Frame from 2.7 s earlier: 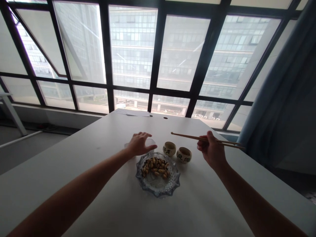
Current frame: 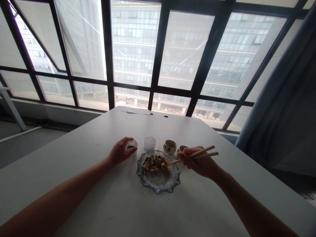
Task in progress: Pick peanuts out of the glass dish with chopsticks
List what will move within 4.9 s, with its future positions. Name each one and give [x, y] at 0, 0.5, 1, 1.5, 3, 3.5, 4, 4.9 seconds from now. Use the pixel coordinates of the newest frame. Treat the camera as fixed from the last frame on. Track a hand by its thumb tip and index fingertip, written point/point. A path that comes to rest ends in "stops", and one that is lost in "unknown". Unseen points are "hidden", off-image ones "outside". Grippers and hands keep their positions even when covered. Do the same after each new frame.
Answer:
wooden chopsticks: [192, 157] [186, 166] [193, 150] [195, 144] [161, 140] [187, 155] [181, 159] [172, 178]
right hand: [178, 155]/[183, 166] [172, 165]/[184, 173] [184, 143]/[185, 154] [193, 133]/[192, 143] [156, 134]/[155, 142] [177, 149]/[181, 162] [172, 152]/[175, 162] [159, 176]/[167, 187]

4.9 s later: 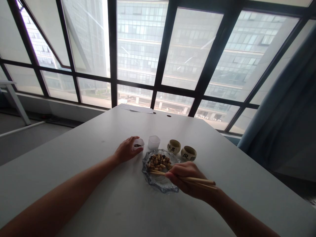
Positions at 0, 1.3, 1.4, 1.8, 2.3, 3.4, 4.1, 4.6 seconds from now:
wooden chopsticks: [180, 178] [199, 147] [202, 149] [193, 148] [188, 154] [197, 170] [196, 171] [191, 174]
small dark seed: hidden [165, 147] [164, 148] [154, 142] hidden hidden hidden hidden
right hand: [167, 175]/[174, 187] [195, 138]/[193, 146] [194, 141]/[192, 149] [187, 136]/[183, 145] [184, 144]/[178, 153] [197, 160]/[191, 168] [204, 159]/[197, 171] [191, 164]/[192, 178]

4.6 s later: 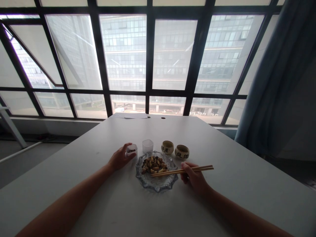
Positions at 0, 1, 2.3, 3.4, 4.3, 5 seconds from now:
wooden chopsticks: [183, 171] [185, 167] [193, 171] [193, 156] [214, 148] [216, 147]
left hand: [135, 153]/[132, 145] [135, 154]/[132, 145] [135, 154]/[132, 145] [135, 154]/[132, 145] [153, 144]/[149, 135] [172, 156]/[169, 142]
right hand: [180, 162]/[184, 175] [183, 159]/[181, 171] [181, 164]/[182, 176] [194, 145]/[191, 155] [217, 138]/[205, 145] [218, 136]/[207, 144]

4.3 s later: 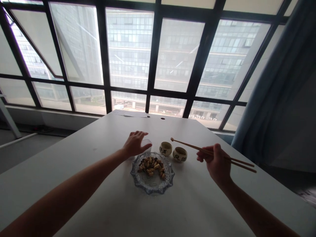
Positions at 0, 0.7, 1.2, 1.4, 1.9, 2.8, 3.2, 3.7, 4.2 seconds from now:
wooden chopsticks: [213, 154] [214, 153] [204, 155] [203, 159] [187, 172] [183, 175] [192, 165] [192, 169] [187, 183]
left hand: [151, 145]/[148, 135] [170, 158]/[168, 143] [170, 155]/[167, 145] [170, 154]/[166, 144] [142, 140]/[139, 138] [130, 147]/[129, 145] [131, 147]/[129, 145] [131, 149]/[129, 144] [133, 153]/[129, 144]
right hand: [217, 144]/[204, 150] [218, 142]/[206, 149] [203, 148]/[194, 152] [205, 149]/[194, 158] [178, 167]/[179, 176] [173, 170]/[175, 179] [191, 155]/[187, 162] [192, 159]/[186, 166] [183, 176]/[178, 179]

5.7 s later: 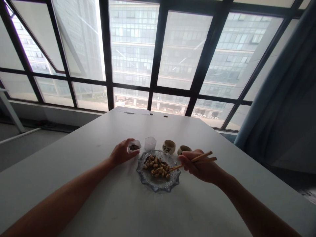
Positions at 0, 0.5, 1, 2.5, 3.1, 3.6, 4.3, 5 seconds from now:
wooden chopsticks: [192, 163] [190, 169] [188, 171] [202, 149] [192, 157] [195, 150] [184, 164] [187, 157]
small translucent plastic cup: [150, 144] [150, 144] [150, 144] [150, 144] [154, 139] [152, 141] [150, 144] [150, 144]
left hand: [137, 151]/[135, 141] [137, 151]/[135, 140] [136, 148]/[132, 139] [147, 145]/[144, 133] [154, 146]/[156, 131] [154, 145]/[153, 132] [137, 143]/[135, 137] [137, 147]/[136, 141]
right hand: [179, 159]/[186, 171] [175, 167]/[187, 176] [173, 170]/[187, 180] [191, 142]/[194, 153] [181, 148]/[182, 156] [184, 140]/[185, 155] [175, 157]/[179, 168] [175, 153]/[178, 162]

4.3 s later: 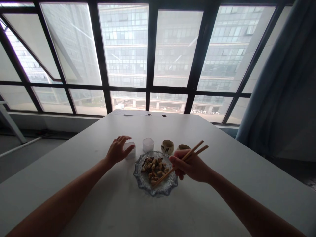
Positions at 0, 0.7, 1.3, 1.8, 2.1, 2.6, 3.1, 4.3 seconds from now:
wooden chopsticks: [180, 165] [183, 157] [183, 158] [187, 146] [192, 148] [195, 141] [196, 141] [186, 157]
left hand: [134, 145]/[131, 140] [134, 150]/[133, 144] [134, 150]/[133, 144] [134, 150]/[132, 144] [134, 151]/[133, 144] [133, 150]/[131, 142] [135, 153]/[133, 141] [135, 152]/[132, 143]
right hand: [169, 158]/[176, 169] [170, 153]/[175, 162] [171, 152]/[173, 161] [184, 137]/[183, 146] [183, 141]/[183, 149] [193, 132]/[191, 140] [193, 132]/[191, 140] [176, 152]/[176, 161]

